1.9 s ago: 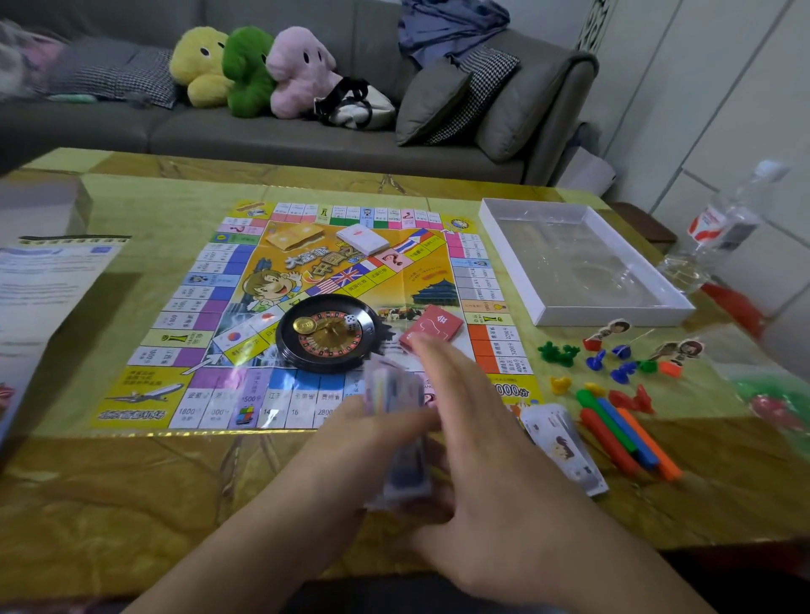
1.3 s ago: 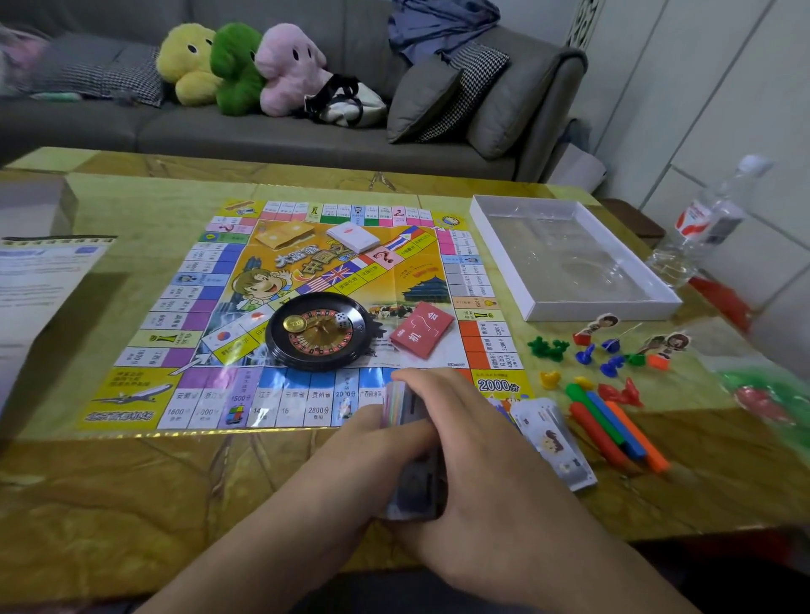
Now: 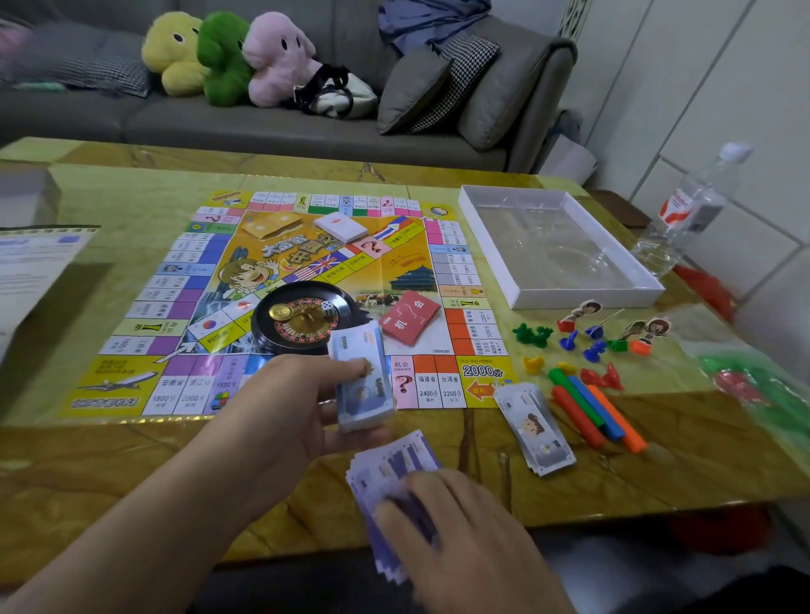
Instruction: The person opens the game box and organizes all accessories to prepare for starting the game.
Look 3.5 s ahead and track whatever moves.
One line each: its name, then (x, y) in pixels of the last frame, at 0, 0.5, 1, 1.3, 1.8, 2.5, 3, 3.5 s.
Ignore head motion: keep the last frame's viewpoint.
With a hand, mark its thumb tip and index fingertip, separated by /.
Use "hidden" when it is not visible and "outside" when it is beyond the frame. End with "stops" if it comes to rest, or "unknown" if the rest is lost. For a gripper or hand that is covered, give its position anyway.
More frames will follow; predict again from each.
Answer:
blue play money stack: (362, 375) (347, 378) (339, 373) (343, 373) (334, 374) (388, 399) (389, 387) (395, 373)
purple play money stack: (394, 496) (409, 461) (432, 455) (408, 493) (403, 494) (422, 423) (426, 408) (428, 388)
left hand: (371, 372)/(379, 371) (356, 375)/(370, 377) (348, 367)/(366, 365) (350, 367)/(367, 364) (341, 367)/(359, 365) (393, 393)/(413, 396) (389, 383)/(412, 381) (431, 386)/(423, 351)
right hand: (388, 532)/(377, 520) (450, 461)/(432, 454) (485, 457)/(450, 430) (451, 530)/(420, 503) (436, 495)/(425, 489) (433, 428)/(419, 412) (410, 414)/(403, 395) (419, 384)/(408, 367)

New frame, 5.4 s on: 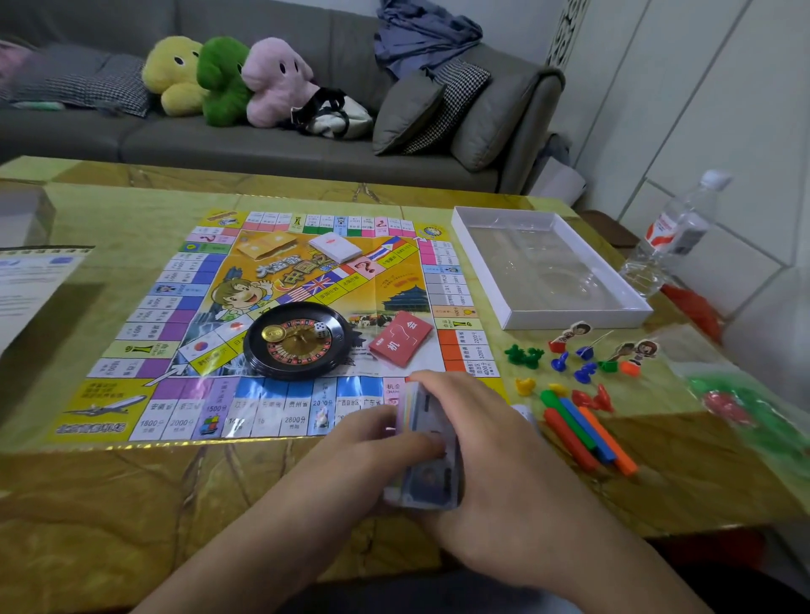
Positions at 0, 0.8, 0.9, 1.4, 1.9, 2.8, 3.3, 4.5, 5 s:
blue play money stack: (425, 449) (421, 427) (419, 431) (406, 427) (446, 430) (438, 419) (393, 425) (437, 466) (412, 427)
gray play money stack: (524, 415) (496, 483) (475, 500) (480, 483) (467, 425) (471, 427) (428, 465) hidden hidden
left hand: (438, 448)/(449, 470) (422, 423)/(424, 416) (422, 423)/(422, 417) (416, 422)/(408, 413) (447, 433)/(468, 432) (430, 419)/(413, 373) (432, 403)/(440, 386) (475, 462)/(485, 457) (430, 393)/(451, 400)
right hand: (397, 500)/(401, 363) (475, 583)/(484, 503) outside/(485, 527) (537, 500)/(502, 476) (492, 450)/(471, 424) (444, 437)/(442, 397) (381, 486)/(416, 365) (408, 520)/(397, 365) (394, 472)/(433, 451)

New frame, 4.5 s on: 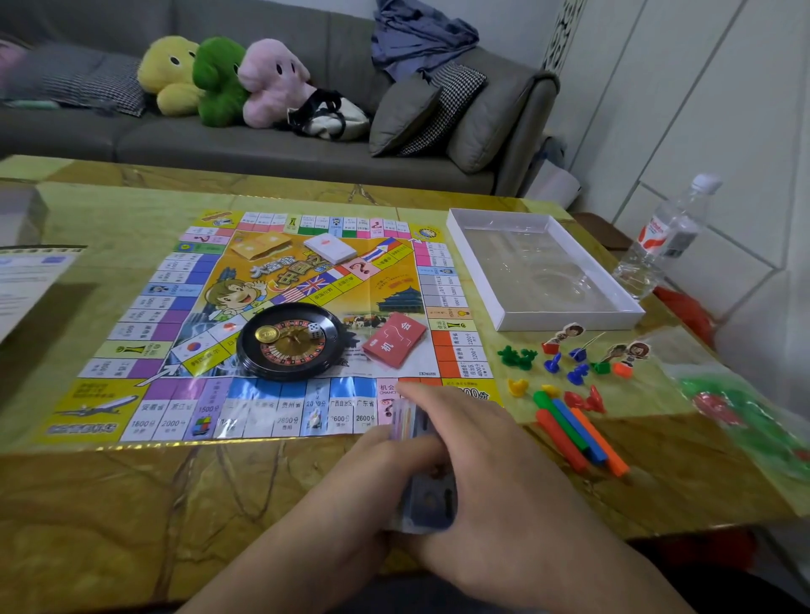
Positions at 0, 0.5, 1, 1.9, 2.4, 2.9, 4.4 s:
blue play money stack: (424, 466) (401, 427) (407, 400) (420, 409) (343, 327) (237, 243) (293, 269)
left hand: (465, 462)/(475, 457) (421, 393)/(441, 400) (431, 414)/(444, 405) (441, 404)/(418, 403) (352, 328)/(337, 339) (211, 252)/(215, 268) (488, 419)/(490, 430)
right hand: (399, 520)/(388, 365) (385, 473)/(423, 452) (408, 461)/(446, 456) (416, 463)/(462, 460) (354, 382)/(379, 363) (265, 270)/(262, 251) (656, 387)/(641, 361)

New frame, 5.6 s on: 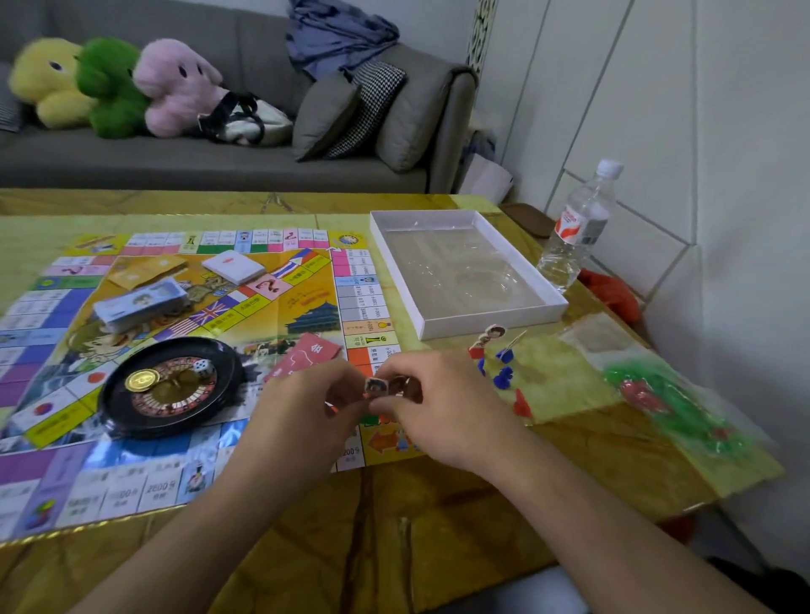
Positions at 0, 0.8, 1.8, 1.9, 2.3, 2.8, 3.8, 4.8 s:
character token with red base: (485, 343) (485, 343) (485, 343) (483, 343) (494, 317) (413, 373) (377, 419) (382, 432)
character token with blue base: (506, 352) (506, 352) (506, 352) (507, 347) (510, 322) (436, 377) (442, 409) (409, 433)
left hand: (370, 404)/(374, 399) (371, 406)/(373, 397) (339, 394)/(363, 386) (342, 393)/(364, 386) (367, 372)/(380, 362) (404, 397)/(411, 377) (375, 419)/(371, 421) (369, 434)/(375, 422)
right hand: (374, 398)/(367, 387) (401, 398)/(391, 383) (499, 339)/(499, 318) (488, 343)/(490, 328) (503, 306)/(510, 329) (419, 364)/(425, 385) (429, 408)/(437, 410) (451, 418)/(428, 404)

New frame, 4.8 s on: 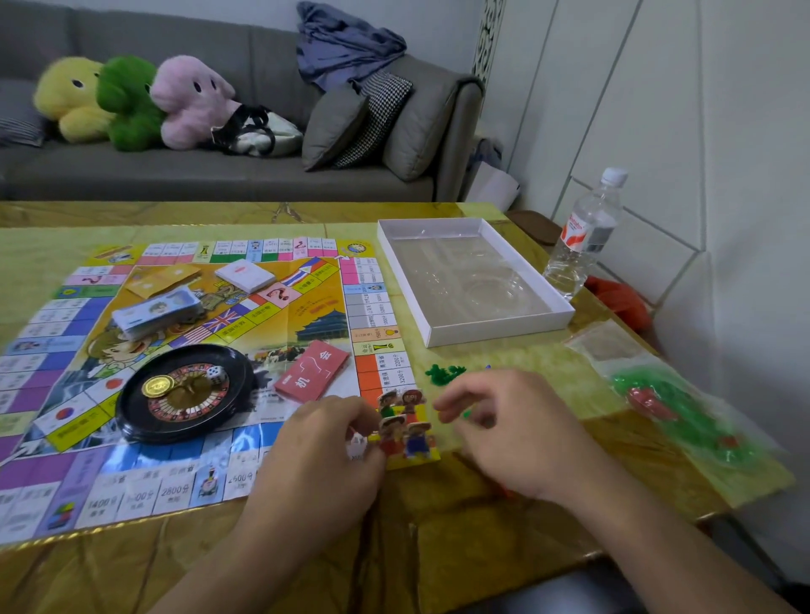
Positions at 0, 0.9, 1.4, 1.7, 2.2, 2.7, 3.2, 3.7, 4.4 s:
orange plastic stick: hidden hidden (509, 439) (522, 470) (194, 521) outside (142, 608) stops
blue plastic stick: hidden hidden (498, 445) (512, 479) (165, 572) outside (142, 517) (274, 384) (289, 393)
green plastic stick: hidden hidden (484, 438) (489, 448) (194, 486) (8, 480) (178, 470) (259, 373) (260, 399)
red plastic stick: hidden hidden (483, 462) (485, 474) (168, 545) outside (114, 543) (235, 413) (230, 427)
white game box tray: (468, 277) (468, 257) (475, 255) stops
left hand: (377, 436)/(383, 425) (349, 411)/(367, 403) (340, 465)/(367, 463) (381, 520)/(393, 511) (228, 491)/(244, 491) (32, 474)/(59, 467) (209, 488)/(240, 459) (287, 388)/(301, 375) (293, 457)/(303, 431)
right hand: (458, 421)/(435, 407) (511, 325)/(490, 278) (476, 456)/(513, 422) (475, 476)/(516, 444) (205, 537)/(228, 526) outside/(159, 588) (194, 506)/(197, 491) (292, 386)/(300, 388) (306, 403)/(303, 396)

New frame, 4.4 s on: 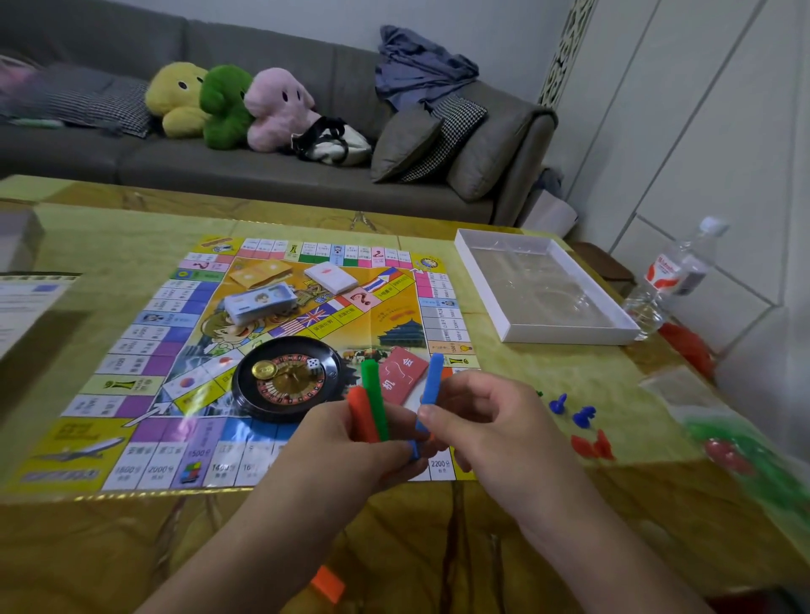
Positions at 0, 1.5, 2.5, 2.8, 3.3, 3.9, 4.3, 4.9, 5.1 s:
blue plastic stick: (428, 399) (420, 400) (501, 363) (520, 354) (520, 354) (520, 354) (520, 354) (520, 354) hidden
green plastic stick: (375, 399) (391, 382) (395, 359) (386, 370) (362, 251) (344, 226) stops
red plastic stick: (362, 420) (372, 413) (375, 381) (366, 392) (260, 262) (241, 273) (216, 278) (99, 320) (63, 306)
left hand: (407, 457)/(415, 434) (416, 430)/(430, 407) (413, 397)/(424, 376) (404, 413)/(427, 384) (285, 265)/(288, 267) (247, 273)/(260, 269) (219, 252)/(248, 267) outside outside
right hand: (423, 409)/(422, 402) (426, 414)/(419, 405) (432, 349)/(430, 357) (381, 381)/(380, 384) (365, 253)/(365, 252) (357, 217)/(363, 216) (224, 273)/(226, 269) (95, 325)/(107, 340) (75, 321)/(89, 332)

